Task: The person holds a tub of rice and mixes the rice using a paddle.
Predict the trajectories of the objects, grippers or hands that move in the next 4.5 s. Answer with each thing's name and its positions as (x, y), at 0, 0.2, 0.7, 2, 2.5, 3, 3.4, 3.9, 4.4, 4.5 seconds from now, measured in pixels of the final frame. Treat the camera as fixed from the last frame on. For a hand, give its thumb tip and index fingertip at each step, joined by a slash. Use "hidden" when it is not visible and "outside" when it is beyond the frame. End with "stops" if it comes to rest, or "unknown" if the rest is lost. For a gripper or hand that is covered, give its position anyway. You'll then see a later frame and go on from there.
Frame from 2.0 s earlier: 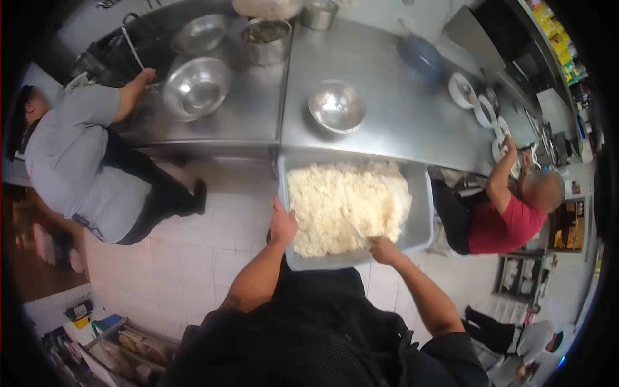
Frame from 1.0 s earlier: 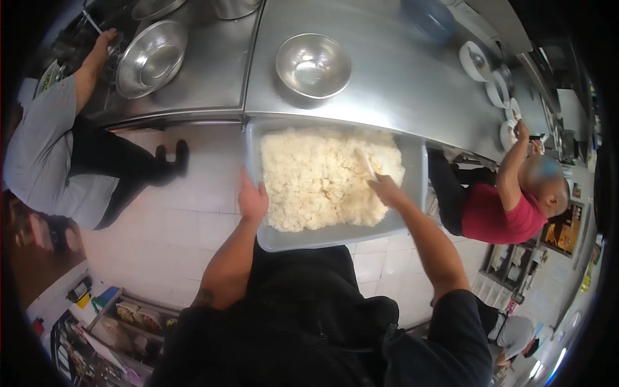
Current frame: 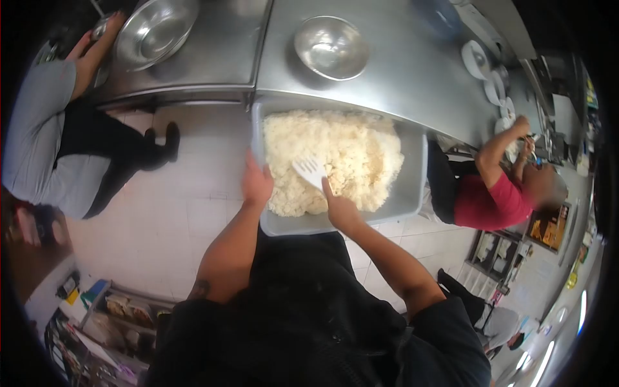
white slotted rice paddle: (313, 175) (333, 193) (379, 153) (357, 150) (362, 134) (370, 138) (398, 146) (386, 150) (361, 149) (369, 149)
right hand: (333, 202)/(328, 174) (352, 215)/(352, 192) (384, 152)/(378, 158) (367, 168)/(368, 156) (378, 143)/(371, 133) (382, 147)/(377, 143) (416, 157)/(406, 149) (405, 160)/(395, 150) (366, 158)/(363, 154) (374, 165)/(371, 159)

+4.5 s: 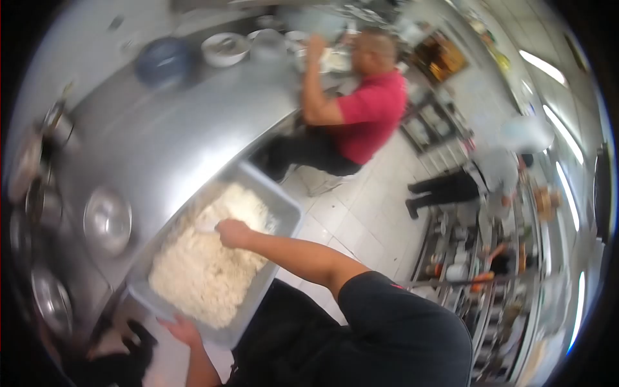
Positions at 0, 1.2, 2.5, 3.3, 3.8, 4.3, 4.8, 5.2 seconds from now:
gray plastic tub of rice: (215, 253) (210, 257) (210, 266) (211, 264) (210, 263) (211, 262) stops
white slotted rice paddle: (210, 228) (214, 233) (224, 212) (231, 205) (238, 201) (216, 213) (226, 214) (230, 191)
right hand: (225, 234)/(221, 231) (231, 241)/(226, 227) (242, 210)/(234, 202) (246, 202)/(239, 195) (250, 200)/(244, 192) (230, 214)/(223, 205) (240, 216)/(235, 209) (247, 187)/(240, 183)

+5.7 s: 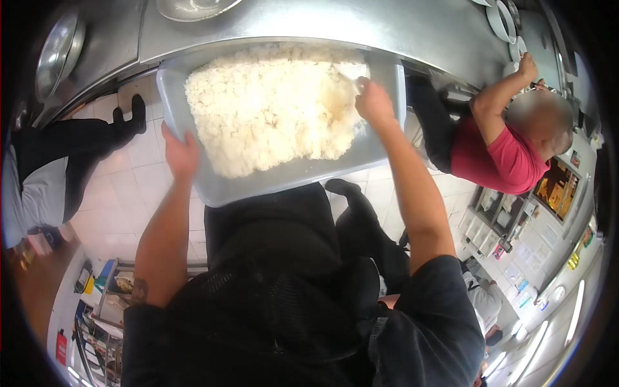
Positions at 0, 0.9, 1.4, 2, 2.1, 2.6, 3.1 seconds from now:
white slotted rice paddle: (353, 77) (352, 89) (319, 87) (341, 70) (341, 77) (318, 89) (315, 63)
right hand: (364, 95)/(362, 81) (371, 104)/(367, 87) (329, 122)/(329, 91) (353, 86)/(345, 69) (362, 97)/(351, 76) (340, 106)/(329, 83) (323, 81)/(318, 60)

